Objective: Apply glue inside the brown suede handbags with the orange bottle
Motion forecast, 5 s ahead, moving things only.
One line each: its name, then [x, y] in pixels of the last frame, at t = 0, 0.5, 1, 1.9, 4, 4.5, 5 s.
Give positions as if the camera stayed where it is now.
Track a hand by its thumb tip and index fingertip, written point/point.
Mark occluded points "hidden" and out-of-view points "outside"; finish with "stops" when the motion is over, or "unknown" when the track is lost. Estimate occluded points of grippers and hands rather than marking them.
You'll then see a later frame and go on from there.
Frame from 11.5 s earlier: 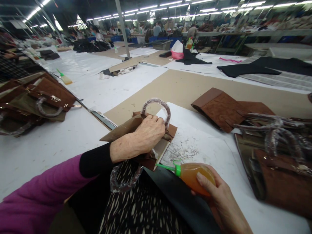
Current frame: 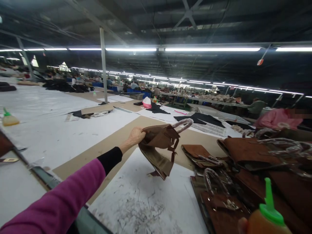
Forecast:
orange glue bottle with green nozzle: hidden [222, 211] [184, 171] [168, 158] hidden hidden hidden
brown suede handbag with wrapped handles: [160, 147] [147, 181] [135, 186] [135, 191] hidden hidden hidden
left hand: [145, 134]/[148, 136] [136, 171]/[141, 163] [135, 172]/[134, 151] [138, 161]/[136, 168] unknown

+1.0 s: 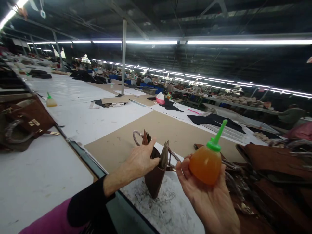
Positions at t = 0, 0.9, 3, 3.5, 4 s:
orange glue bottle with green nozzle: [206, 164] [188, 151] hidden hidden hidden
left hand: [156, 158]/[154, 140] [158, 149]/[156, 154] unknown
right hand: [219, 159]/[201, 155] [201, 146]/[185, 144] unknown

